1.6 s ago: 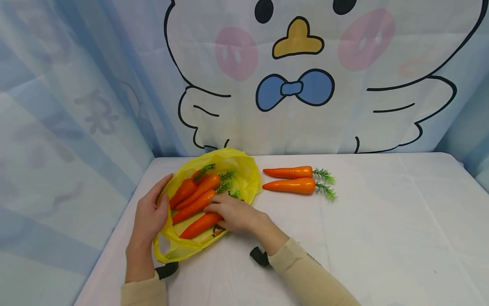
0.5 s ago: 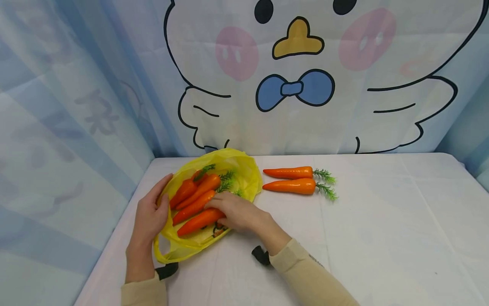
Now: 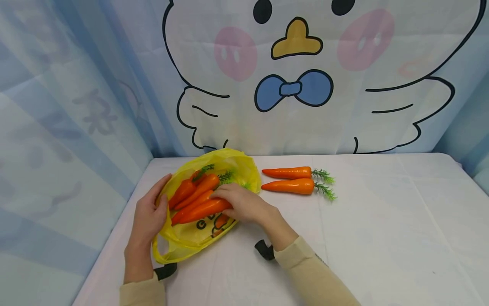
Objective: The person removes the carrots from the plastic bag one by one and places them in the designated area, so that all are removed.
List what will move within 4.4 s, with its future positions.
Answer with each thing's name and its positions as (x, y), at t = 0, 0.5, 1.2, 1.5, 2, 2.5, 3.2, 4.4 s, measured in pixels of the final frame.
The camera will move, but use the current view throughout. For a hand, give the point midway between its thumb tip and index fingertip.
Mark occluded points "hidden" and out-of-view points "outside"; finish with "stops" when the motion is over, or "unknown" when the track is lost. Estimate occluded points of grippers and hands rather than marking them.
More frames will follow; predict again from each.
orange toy carrot with green leaves: (206, 209) (207, 207) (217, 205) (224, 201) (240, 197) (262, 192) (288, 196) (290, 205)
right hand: (218, 205) (220, 204) (228, 200) (235, 198) (250, 193) (269, 189) (291, 194) (295, 199)

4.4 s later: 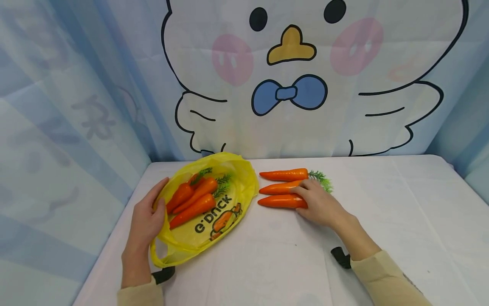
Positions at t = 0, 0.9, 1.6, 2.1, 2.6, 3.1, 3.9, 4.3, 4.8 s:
right hand: (293, 200) (294, 201) (293, 198) (287, 194) (277, 189) (264, 187) (242, 190) (231, 190) (221, 190)

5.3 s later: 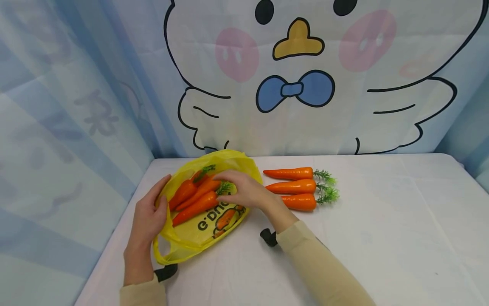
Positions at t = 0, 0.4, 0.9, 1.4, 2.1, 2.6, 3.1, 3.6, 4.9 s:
orange toy carrot with green leaves: (197, 207) (197, 207) (197, 207) (197, 208) (196, 211) (197, 212) (201, 209) (205, 206) (232, 191)
right hand: (217, 189) (210, 191) (204, 196) (202, 202) (203, 207) (207, 207) unknown

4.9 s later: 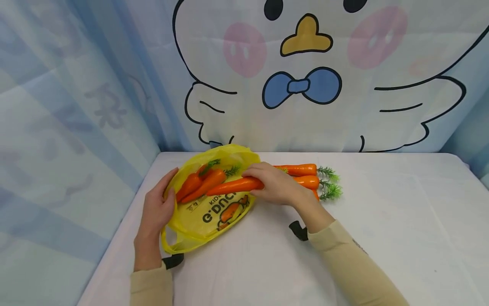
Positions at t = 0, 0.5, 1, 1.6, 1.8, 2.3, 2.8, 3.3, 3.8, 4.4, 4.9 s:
orange toy carrot with green leaves: (237, 186) (248, 183) (269, 177) (290, 172) (298, 170) (305, 171) (302, 182) (297, 195) (293, 205) (293, 211) (293, 212)
right hand: (247, 185) (257, 183) (278, 177) (300, 173) (308, 171) (319, 172) (315, 183) (308, 195) (302, 206) (302, 212) (302, 212)

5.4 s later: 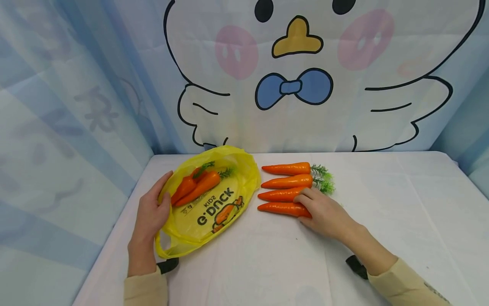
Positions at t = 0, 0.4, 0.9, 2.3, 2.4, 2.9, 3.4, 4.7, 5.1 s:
right hand: (297, 210) (296, 210) (297, 211) (290, 195) (287, 194) (269, 187) (251, 185) (218, 176) (215, 176)

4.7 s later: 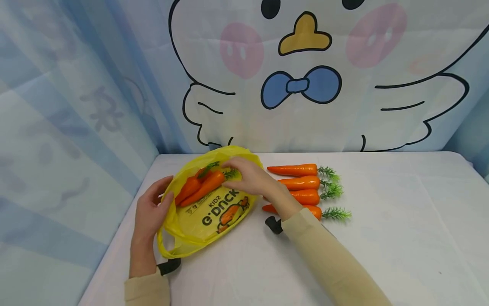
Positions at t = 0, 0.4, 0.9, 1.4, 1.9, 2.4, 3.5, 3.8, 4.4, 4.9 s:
orange toy carrot with green leaves: (205, 187) (205, 187) (205, 187) (205, 187) (204, 189) (205, 192) (209, 200) (211, 199) (213, 195) (218, 192)
right hand: (223, 176) (220, 176) (215, 177) (213, 180) (212, 182) (213, 186) (218, 194) (220, 195) (222, 192) (228, 189)

